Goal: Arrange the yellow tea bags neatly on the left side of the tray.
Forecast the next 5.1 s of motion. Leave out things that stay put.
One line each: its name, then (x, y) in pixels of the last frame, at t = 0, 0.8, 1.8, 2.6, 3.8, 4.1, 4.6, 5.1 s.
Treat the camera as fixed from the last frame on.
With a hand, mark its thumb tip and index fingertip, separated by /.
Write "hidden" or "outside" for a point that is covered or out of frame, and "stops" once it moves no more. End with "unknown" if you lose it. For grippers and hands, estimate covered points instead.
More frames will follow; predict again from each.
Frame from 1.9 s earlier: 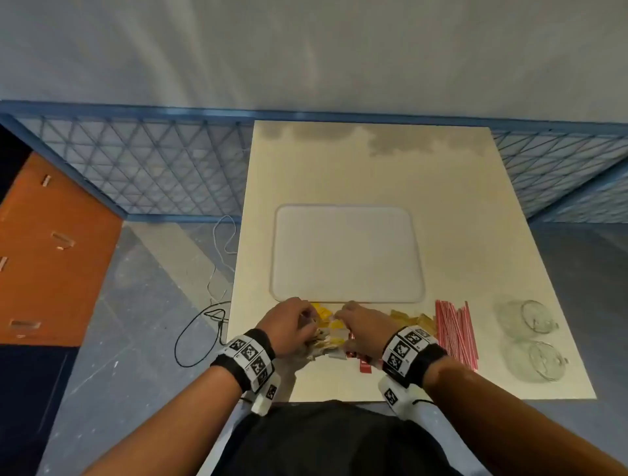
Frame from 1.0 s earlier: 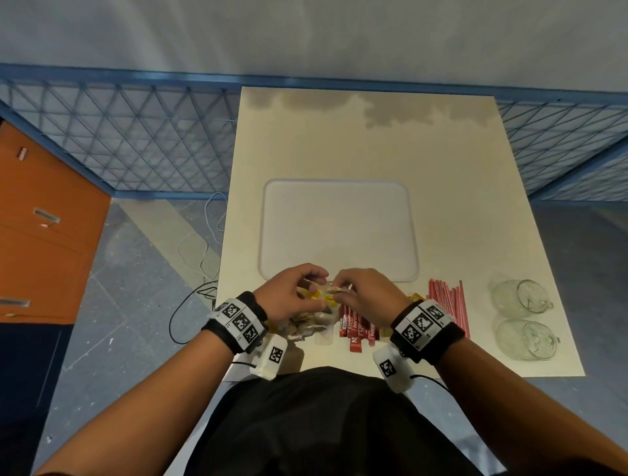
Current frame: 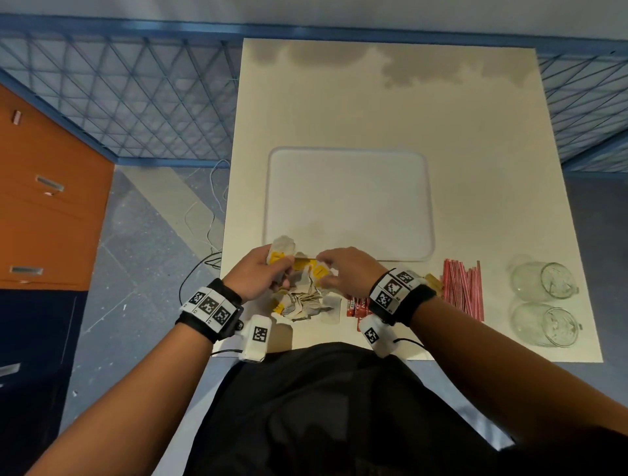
yellow-tagged tea bag: hidden hidden (297, 168) (284, 143) (280, 134) (279, 127) stops
yellow-tagged tea bag: (319, 271) (327, 252) (302, 187) (302, 162) (294, 147) (293, 145) stops
yellow-tagged tea bag: (281, 252) (291, 232) (275, 184) (266, 156) (258, 146) (271, 163) (272, 159) (276, 158)
left hand: (291, 257)/(290, 268) (304, 242)/(307, 243) (296, 192)/(294, 192) (276, 163)/(277, 164) (274, 150)/(264, 157) (281, 166)/(280, 162) (277, 160)/(274, 158) (284, 159)/(281, 156)
right hand: (318, 279)/(317, 258) (331, 250)/(324, 245) (303, 202)/(309, 202) (309, 177)/(309, 178) (305, 152)/(307, 150) (297, 164)/(296, 159) stops

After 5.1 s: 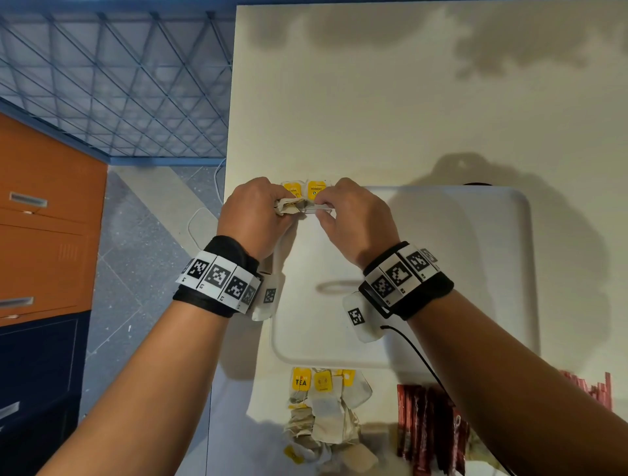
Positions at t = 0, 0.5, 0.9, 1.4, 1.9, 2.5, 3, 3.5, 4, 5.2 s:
yellow-tagged tea bag: hidden hidden (304, 221) (318, 216) (344, 197) (340, 192) stops
yellow-tagged tea bag: (289, 206) (281, 189) (292, 191) (280, 205) (268, 194) (284, 201) (288, 199) (276, 206) (293, 225) (291, 223)
plain-sided tea bag: hidden hidden hidden hidden (285, 208) (306, 213) (313, 208) (335, 205) (317, 225) (318, 220)
left hand: (301, 208)/(297, 200) (293, 214)/(301, 204) (299, 216)/(317, 204) (310, 212)/(314, 201) (277, 218)/(293, 200) (294, 215)/(304, 207) (301, 214)/(300, 208) (280, 204)/(289, 205) (289, 226)/(287, 224) (328, 390)/(321, 366)
right hand: (322, 210)/(319, 207) (317, 210)/(318, 200) (316, 219)/(319, 204) (318, 222)/(319, 213) (346, 197)/(345, 188) (338, 190)/(349, 177) (313, 210)/(325, 223) (336, 205)/(353, 221) (320, 223)/(327, 226) (340, 388)/(337, 363)

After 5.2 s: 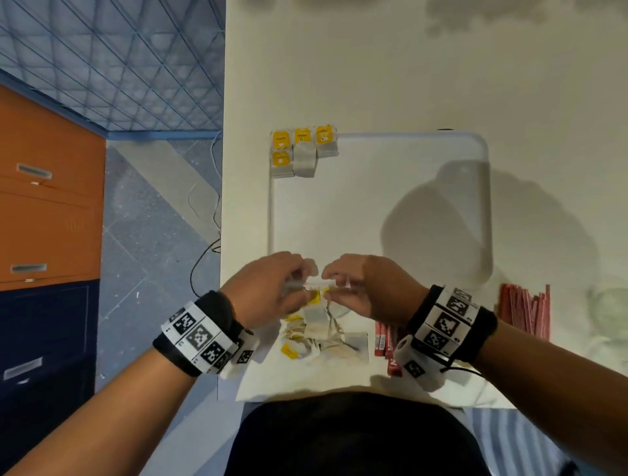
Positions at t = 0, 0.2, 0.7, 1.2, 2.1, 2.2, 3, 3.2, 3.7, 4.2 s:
bunch of tea bags: (316, 319) (316, 319) (327, 327) (334, 327) (336, 317) (334, 313) (324, 278) (321, 276) (305, 272) (318, 250)
left hand: (315, 295)/(309, 279) (318, 319)/(315, 296) (324, 321)/(329, 307) (327, 346)/(333, 302) (341, 331)/(333, 323) (342, 328)/(334, 317) (327, 277)/(339, 266) (335, 269)/(350, 262) (325, 283)/(328, 253) (331, 263)/(342, 228)
right hand: (325, 293)/(323, 278) (336, 315)/(329, 294) (345, 309)/(343, 300) (364, 327)/(365, 325) (362, 327)/(359, 318) (366, 322)/(363, 317) (353, 287)/(345, 269) (350, 287)/(341, 263) (382, 239)/(368, 237) (388, 230)/(370, 235)

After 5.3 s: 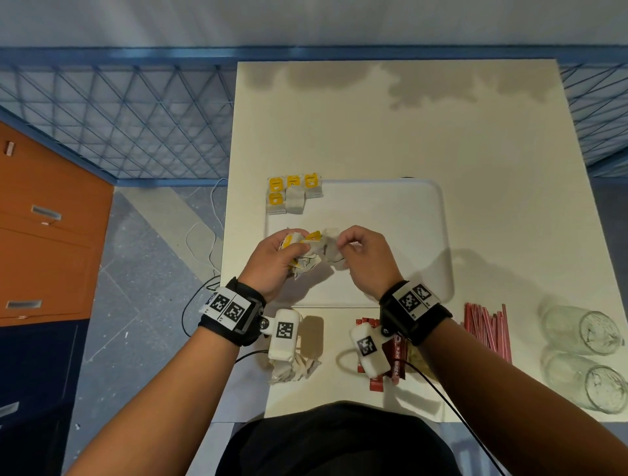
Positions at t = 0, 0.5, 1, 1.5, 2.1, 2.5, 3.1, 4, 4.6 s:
bunch of tea bags: (305, 251) (305, 243) (282, 233) (281, 230) (278, 234) (280, 235) (279, 233) (272, 225) (274, 234)
yellow-tagged tea bag: (332, 246) (319, 226) (315, 202) (312, 196) (311, 193) stops
yellow-tagged tea bag: hidden hidden hidden hidden hidden hidden (285, 220) (296, 238) (312, 231)
left hand: (307, 247)/(310, 237) (313, 234)/(316, 224) (282, 222)/(286, 213) (281, 218)/(283, 211) (276, 226)/(278, 218) (281, 210)/(293, 226) (285, 224)/(286, 220) (288, 230)/(290, 222) (279, 228)/(281, 223)
right hand: (345, 247)/(336, 247) (327, 218)/(319, 224) (314, 203)/(312, 198) (311, 195)/(323, 188) (297, 208)/(297, 208) (300, 217)/(300, 217) (304, 222)/(302, 225) (293, 222)/(288, 234) (309, 228)/(306, 226)

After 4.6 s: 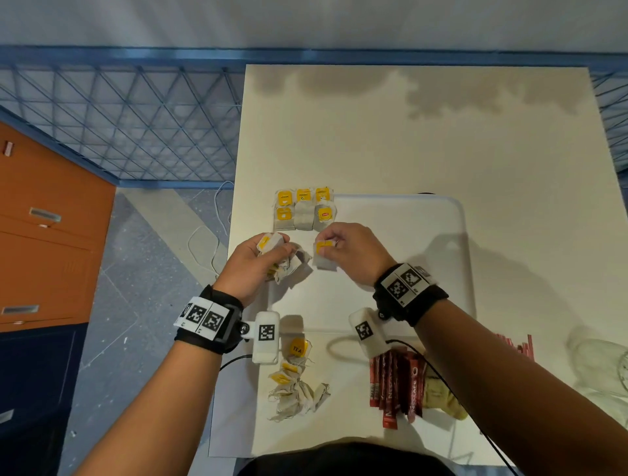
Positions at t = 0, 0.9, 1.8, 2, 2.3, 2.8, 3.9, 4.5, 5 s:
bunch of tea bags: (283, 255) (257, 268) (275, 260) (275, 259) (271, 254) (273, 257) (261, 267) (250, 263) (262, 263)
yellow-tagged tea bag: (325, 253) (323, 224) stops
yellow-tagged tea bag: hidden hidden (299, 257) (299, 251) (300, 245) (304, 229) stops
yellow-tagged tea bag: hidden hidden hidden hidden hidden hidden (295, 217) (279, 229) (282, 229)
left hand: (289, 248)/(290, 242) (250, 238)/(258, 252) (288, 253)/(288, 253) (289, 252)/(288, 256) (279, 245)/(285, 244) (280, 255)/(281, 241) (270, 265)/(268, 253) (252, 265)/(259, 253) (281, 262)/(271, 252)
right hand: (320, 248)/(317, 247) (294, 277)/(288, 263) (305, 245)/(298, 251) (301, 251)/(299, 254) (305, 240)/(303, 239) (308, 225)/(307, 215) (299, 212)/(298, 214) (281, 223)/(282, 227) (279, 249)/(286, 257)

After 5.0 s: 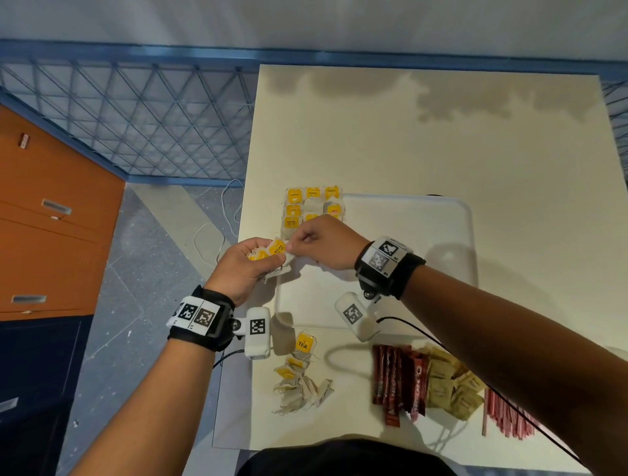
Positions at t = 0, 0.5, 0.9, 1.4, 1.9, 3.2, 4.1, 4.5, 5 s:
bunch of tea bags: (271, 258) (293, 268) (298, 262) (301, 256) (299, 257) (314, 254) (278, 259) (277, 256) (285, 258)
yellow-tagged tea bag: hidden (309, 261) (330, 245) (331, 241) (331, 241) hidden hidden hidden hidden
yellow-tagged tea bag: hidden hidden hidden hidden hidden (332, 249) (310, 244) (310, 240) hidden
left hand: (290, 257)/(280, 247) (303, 262)/(306, 257) (305, 264)/(306, 246) (307, 255)/(306, 240) (307, 256)/(306, 241) (334, 256)/(338, 250) (279, 250)/(282, 242) (279, 258)/(283, 238) (291, 251)/(291, 242)
right hand: (288, 245)/(294, 253) (313, 258)/(318, 263) (332, 241)/(336, 241) (333, 231)/(341, 227) (337, 231)/(344, 229) (346, 247)/(332, 245) (316, 237)/(312, 239) (316, 235)/(317, 222) (306, 263)/(300, 253)

